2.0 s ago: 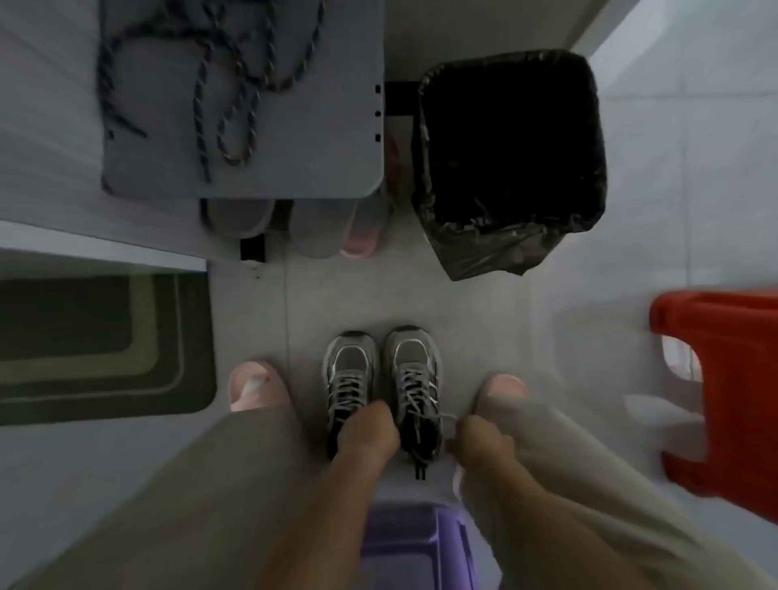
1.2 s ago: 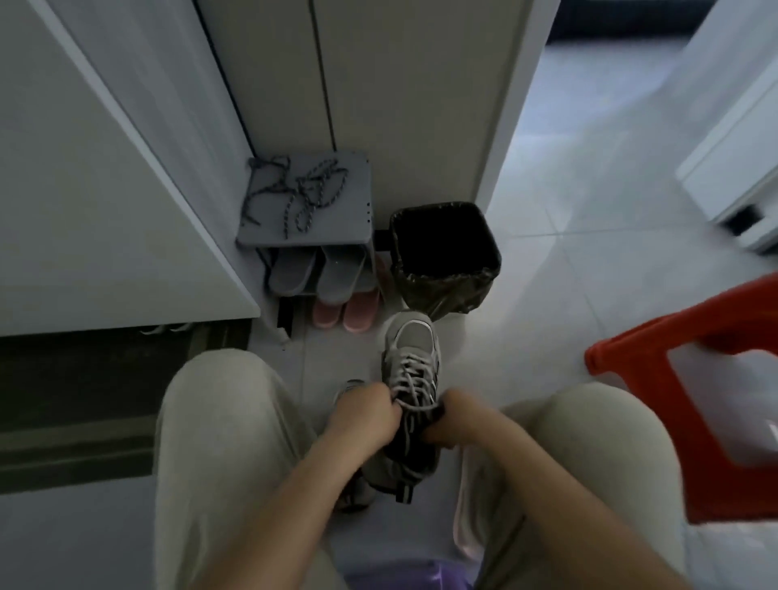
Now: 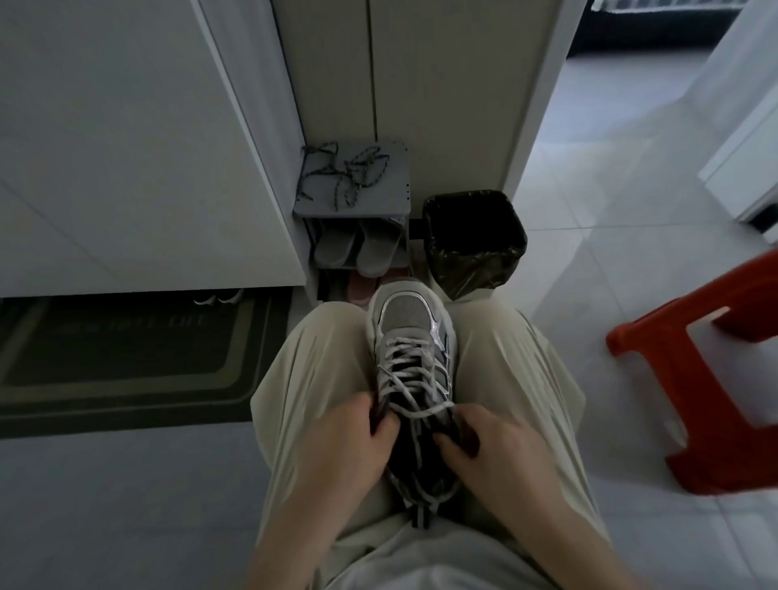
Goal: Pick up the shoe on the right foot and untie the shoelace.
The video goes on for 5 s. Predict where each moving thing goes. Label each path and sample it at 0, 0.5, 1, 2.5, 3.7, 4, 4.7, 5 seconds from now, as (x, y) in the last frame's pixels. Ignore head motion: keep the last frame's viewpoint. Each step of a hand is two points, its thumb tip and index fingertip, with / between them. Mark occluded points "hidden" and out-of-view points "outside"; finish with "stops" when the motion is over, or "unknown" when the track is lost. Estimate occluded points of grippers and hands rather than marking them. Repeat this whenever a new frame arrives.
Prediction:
left hand: (399, 400)/(380, 420) (402, 416)/(389, 385) (401, 406)/(393, 384) (426, 409)/(421, 370) (419, 398)/(418, 375) (411, 392)/(415, 372) (411, 392)/(399, 365) (392, 389)/(392, 389)
right hand: (436, 429)/(452, 420) (427, 398)/(437, 393) (427, 341)/(430, 350) (435, 380)/(443, 387) (439, 395)/(451, 386) (464, 355)/(466, 362) (501, 323)/(494, 342) (444, 448)/(457, 434)

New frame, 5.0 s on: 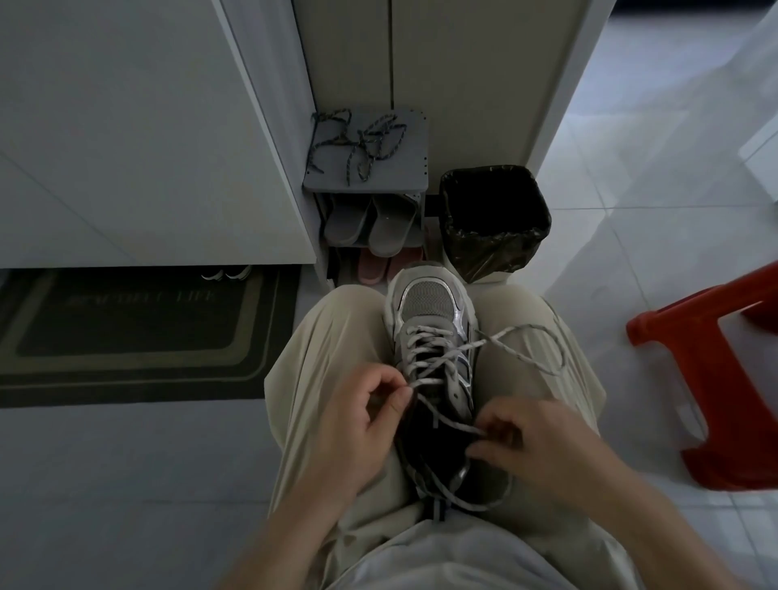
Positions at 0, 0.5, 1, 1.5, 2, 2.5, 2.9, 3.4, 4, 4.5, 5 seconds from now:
left hand: (409, 387)/(409, 388) (410, 375)/(401, 375) (395, 360)/(396, 357) (342, 345)/(348, 344) (351, 350)/(353, 353) (399, 394)/(402, 385) (330, 365)/(333, 357) (316, 355)/(321, 358) (415, 370)/(416, 350) (429, 403)/(417, 370) (422, 402)/(411, 368)
right hand: (463, 450)/(476, 436) (445, 407)/(456, 404) (450, 408)/(466, 406) (445, 409)/(460, 408) (444, 406)/(455, 407) (437, 407)/(447, 395) (425, 407)/(432, 395) (422, 399)/(418, 394) (463, 377)/(480, 401) (443, 366)/(454, 367) (444, 373)/(462, 378)

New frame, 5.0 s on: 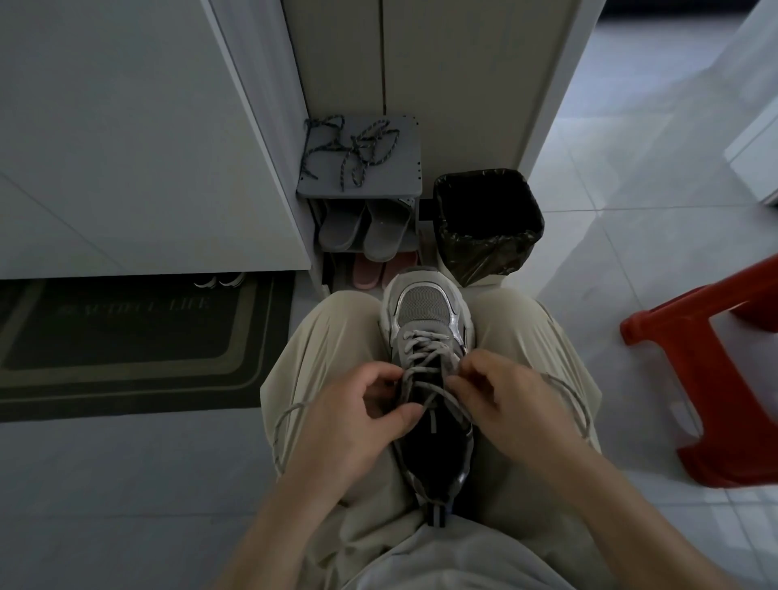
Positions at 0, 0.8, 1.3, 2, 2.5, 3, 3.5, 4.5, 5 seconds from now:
light gray shoelace: (428, 369) (434, 366) (438, 364) (440, 361) (440, 360) (439, 358) (437, 363) (429, 360) (426, 360)
left hand: (422, 408)/(411, 374) (411, 403)/(410, 372) (416, 403)/(414, 375) (411, 404)/(411, 376) (409, 404)/(409, 375) (407, 404)/(410, 376) (411, 372)/(411, 383) (371, 338)/(379, 343) (354, 339)/(355, 341)
right hand: (444, 379)/(462, 383) (491, 320)/(497, 336) (471, 353)/(483, 367) (491, 338)/(498, 349) (493, 340)/(497, 348) (536, 311)/(534, 321) (467, 411)/(478, 410) (459, 408)/(469, 398) (451, 406)/(461, 397)

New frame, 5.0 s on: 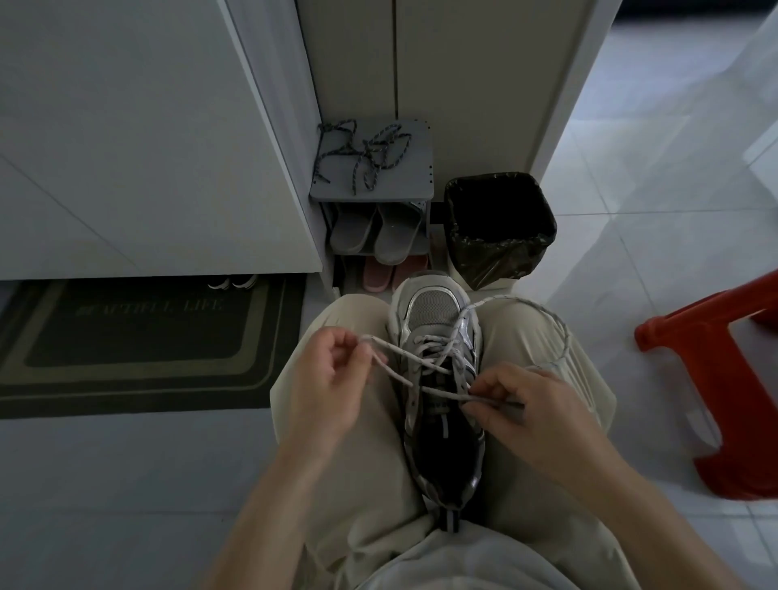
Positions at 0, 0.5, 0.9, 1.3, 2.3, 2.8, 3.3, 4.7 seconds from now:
left hand: (366, 342)/(367, 344) (362, 342)/(339, 305) (376, 360)/(380, 360) (419, 394)/(426, 383) (341, 371)/(346, 363) (383, 377)/(390, 377) (393, 368)/(390, 357) (418, 386)/(413, 331)
right hand: (463, 410)/(473, 401) (455, 409)/(466, 405) (463, 405)/(470, 398) (458, 401)/(465, 397) (447, 400)/(451, 403) (435, 394)/(439, 395) (476, 365)/(474, 357) (465, 358)/(481, 371)

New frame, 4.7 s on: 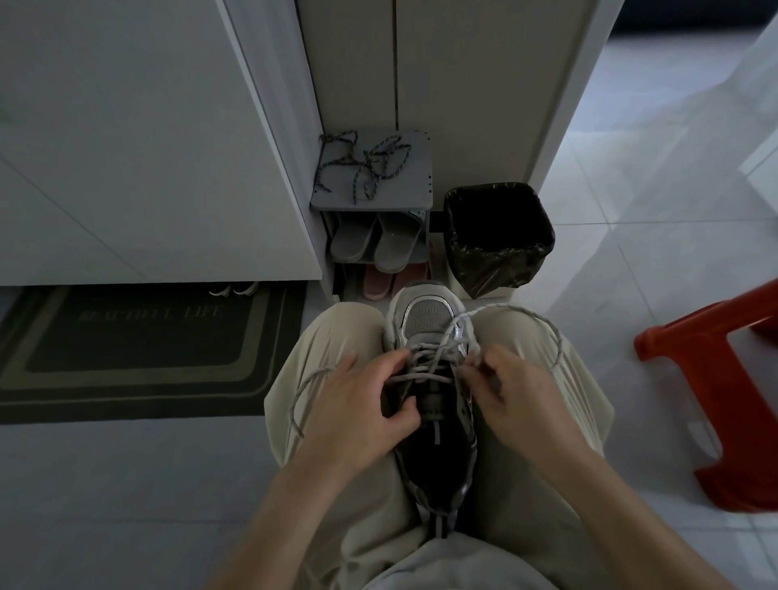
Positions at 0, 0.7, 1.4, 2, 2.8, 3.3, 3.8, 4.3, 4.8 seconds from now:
left hand: (415, 394)/(410, 339) (414, 395)/(410, 343) (412, 398)/(405, 342) (408, 403)/(402, 355) (412, 405)/(396, 352) (413, 405)/(399, 355) (404, 378)/(407, 370) (402, 359)/(401, 356) (405, 345)/(408, 348)
right hand: (461, 366)/(477, 379) (447, 372)/(454, 369) (480, 345)/(482, 354) (458, 360)/(461, 367) (487, 342)/(486, 358) (482, 350)/(479, 363) (485, 349)/(488, 388) (461, 374)/(466, 377) (426, 406)/(452, 380)

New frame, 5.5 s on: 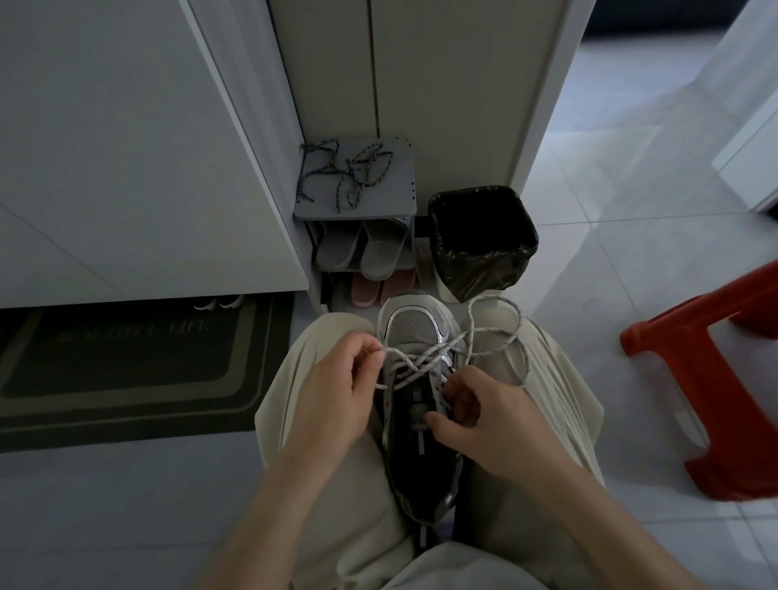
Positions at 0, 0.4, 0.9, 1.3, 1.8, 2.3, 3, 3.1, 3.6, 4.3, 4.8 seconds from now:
gray and silver sneaker: (421, 412) (421, 413) (420, 415) (420, 413) (421, 415) (420, 416) (423, 412) (422, 411) (418, 403) (432, 400) (430, 407)
left hand: (384, 352)/(383, 354) (358, 352)/(353, 368) (385, 373)/(384, 383) (350, 349)/(332, 341) (336, 362)/(346, 363) (370, 384)/(374, 383) (386, 387)/(387, 390) (385, 385)/(387, 389) (320, 366)/(323, 365) (418, 353)/(420, 341) (422, 375)/(413, 358)
right hand: (425, 414)/(446, 395) (426, 413)/(447, 396) (425, 413)/(446, 396) (425, 413)/(445, 397) (425, 413)/(446, 398) (425, 416)/(447, 400) (436, 410)/(449, 397) (439, 408)/(447, 394) (449, 397)/(445, 389) (458, 342)/(461, 337) (451, 373)/(453, 367)

